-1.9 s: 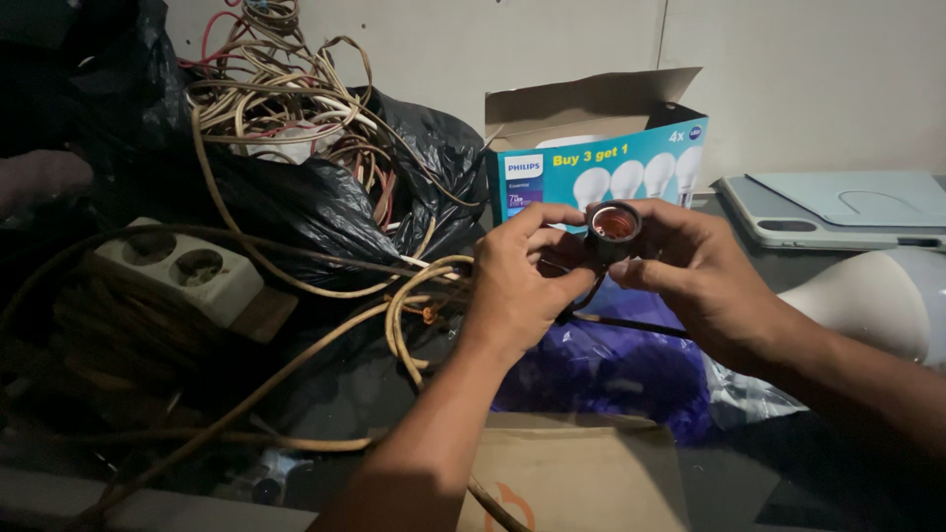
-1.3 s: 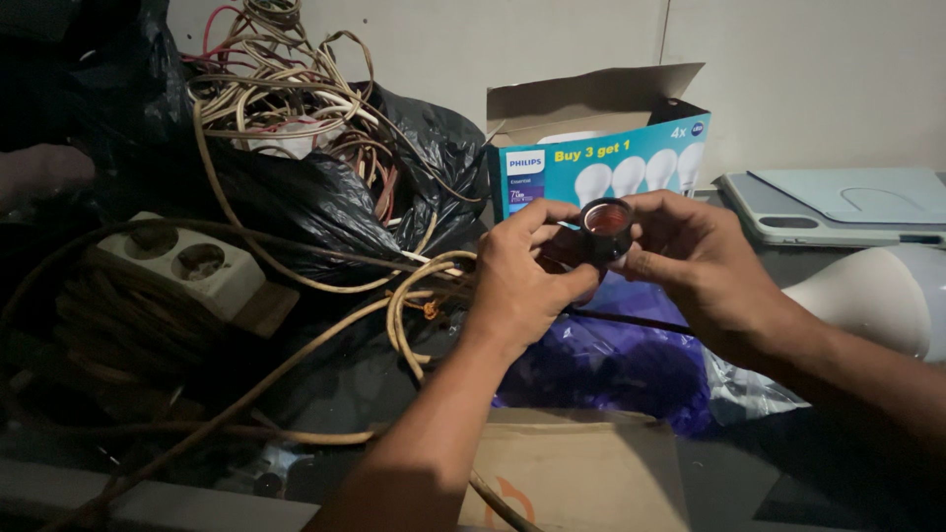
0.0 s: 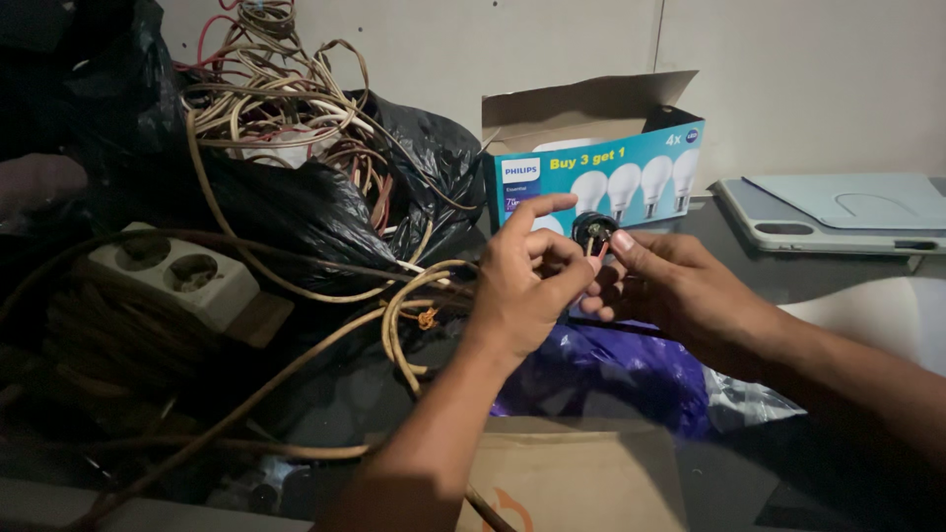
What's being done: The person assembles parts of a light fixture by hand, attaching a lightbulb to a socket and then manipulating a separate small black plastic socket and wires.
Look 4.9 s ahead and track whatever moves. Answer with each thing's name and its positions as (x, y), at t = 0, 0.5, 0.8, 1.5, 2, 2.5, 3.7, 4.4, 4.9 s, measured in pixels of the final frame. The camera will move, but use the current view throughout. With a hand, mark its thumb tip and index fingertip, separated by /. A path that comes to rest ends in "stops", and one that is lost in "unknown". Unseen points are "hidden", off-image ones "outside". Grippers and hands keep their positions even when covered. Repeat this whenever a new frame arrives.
dark cable with red and white wire ends: (588, 270) (587, 275) (589, 274) (591, 284) (592, 284) (588, 285) (588, 283) (589, 288) (594, 294)
left hand: (594, 264)/(573, 203) (593, 263)/(588, 214) (597, 268)/(584, 213) (600, 266)/(586, 259) (594, 255)/(593, 270) (593, 254)/(595, 270) (592, 255)/(593, 273) (598, 265)/(599, 274) (603, 272)/(592, 280)
right hand: (619, 236)/(594, 276) (620, 235)/(613, 280) (622, 243)/(614, 220) (626, 251)/(633, 236) (621, 253)/(623, 231) (614, 254)/(619, 216) (612, 255)/(605, 230) (620, 237)/(593, 246) (634, 226)/(613, 257)

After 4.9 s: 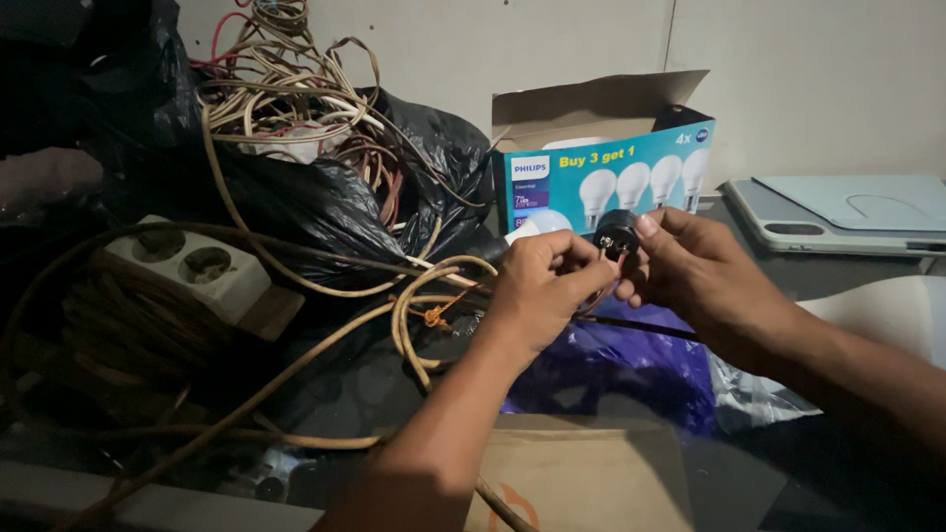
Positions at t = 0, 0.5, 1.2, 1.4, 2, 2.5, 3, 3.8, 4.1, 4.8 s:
small black lamp socket: (616, 233) (621, 238) (621, 240) (623, 241) (619, 242) (625, 231) (623, 236) (598, 224) (590, 221) (587, 231)
left hand: (613, 266)/(603, 275) (626, 265)/(594, 254) (607, 239)/(578, 232) (601, 251)/(583, 239) (600, 254)/(588, 237) (611, 263)/(607, 256) (621, 274)/(609, 269) (606, 228)/(594, 218) (595, 230)/(587, 221) (601, 233)/(593, 243)
right hand: (645, 221)/(623, 251) (649, 216)/(630, 248) (648, 218)/(627, 251) (650, 215)/(621, 248) (646, 217)/(623, 250) (653, 213)/(636, 236) (647, 215)/(626, 247) (622, 254)/(613, 243) (618, 251)/(614, 272) (620, 246)/(623, 271)

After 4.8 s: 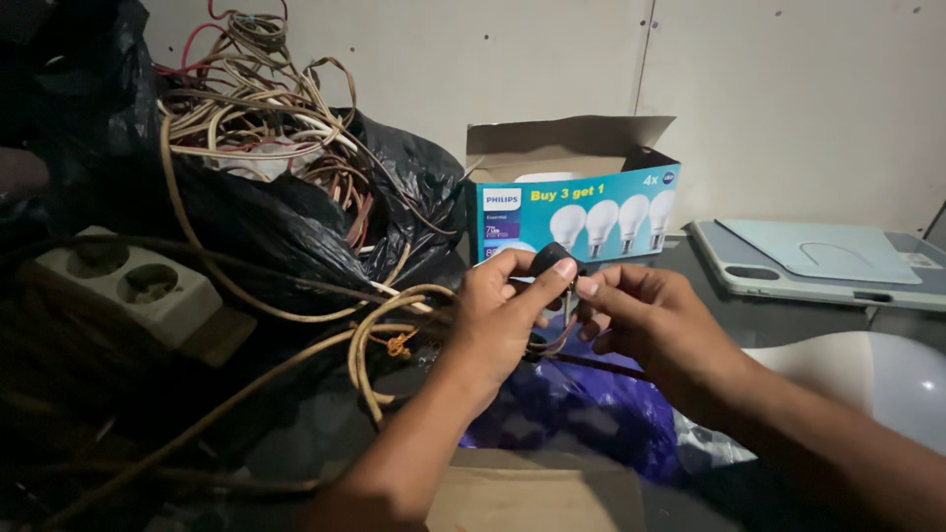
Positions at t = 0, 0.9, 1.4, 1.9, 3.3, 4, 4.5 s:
small black lamp socket: (554, 267) (553, 277) (563, 263) (583, 262) (601, 300) stops
left hand: (569, 271)/(561, 279) (571, 274)/(567, 283) (574, 298)/(565, 255) (567, 285)/(560, 265) (584, 302)/(578, 321) (583, 301)/(571, 307) (583, 300)/(569, 308)
right hand: (587, 285)/(590, 310) (579, 295)/(592, 300) (591, 285)/(584, 300) (583, 289)/(575, 273) (611, 260)/(604, 294) (607, 261)/(598, 284) (604, 259)/(597, 297)

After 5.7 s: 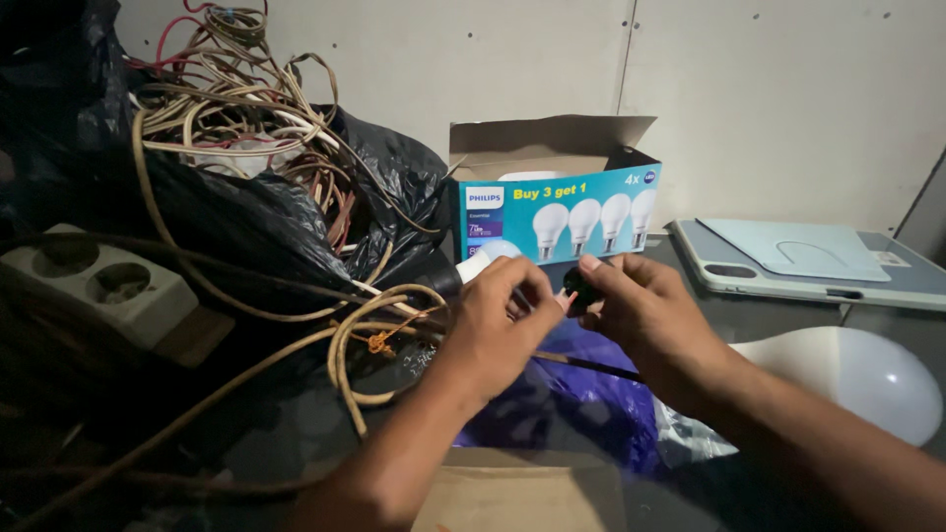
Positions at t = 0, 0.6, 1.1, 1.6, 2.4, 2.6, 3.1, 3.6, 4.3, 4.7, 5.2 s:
small black lamp socket: (581, 287) (575, 304) (575, 306) (575, 310) (581, 284) (584, 281) (596, 272) (584, 286) (588, 291) (590, 283) (594, 279)
dark cable with red and white wire ends: (563, 304) (563, 324) (565, 328) (543, 353) (539, 346) (542, 348) (555, 333) (567, 329) (556, 324) (555, 311) (556, 306)
left hand: (565, 303)/(543, 299) (567, 332)/(556, 326) (575, 338)/(559, 336) (579, 311)/(568, 327) (570, 313)/(558, 319) (569, 312)/(553, 328) (570, 304)/(560, 304) (574, 304)/(566, 294) (550, 291)/(547, 270) (538, 270)/(528, 243) (544, 264)/(540, 241)
right hand: (591, 261)/(580, 280) (588, 262)/(586, 283) (577, 270)/(580, 309) (574, 266)/(582, 316) (571, 270)/(573, 304) (560, 280)/(562, 293) (583, 265)/(578, 283) (597, 258)/(571, 293) (598, 259)/(581, 279) (611, 245)/(579, 270) (613, 243)/(586, 269)

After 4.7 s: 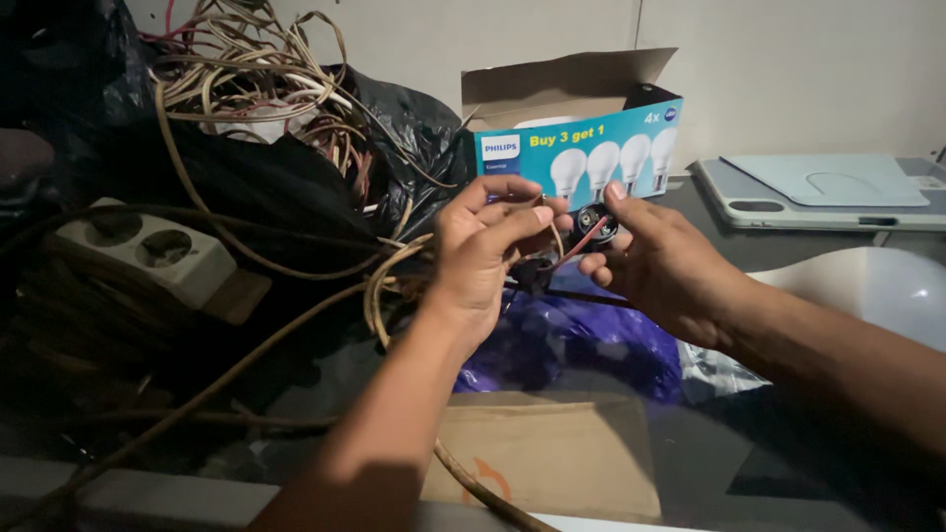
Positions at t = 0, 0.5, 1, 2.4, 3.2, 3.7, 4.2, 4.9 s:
small black lamp socket: (596, 226) (600, 222) (598, 226) (598, 223) (593, 239) (597, 252) (590, 252) (587, 250)
dark cable with red and white wire ends: (562, 254) (562, 248) (560, 249) (566, 258) (566, 265) stops
left hand: (543, 216)/(533, 191) (548, 208)/(544, 186) (543, 204)/(552, 187) (560, 220)/(558, 196) (571, 232)/(572, 220) (576, 246)/(583, 226) (573, 241)/(574, 223) (569, 235)/(566, 225)
right hand: (614, 187)/(584, 215) (616, 185)/(591, 213) (609, 186)/(583, 226) (597, 211)/(600, 208) (593, 214)/(590, 207) (585, 230)/(593, 231) (582, 225)/(590, 241) (581, 228)/(583, 234)

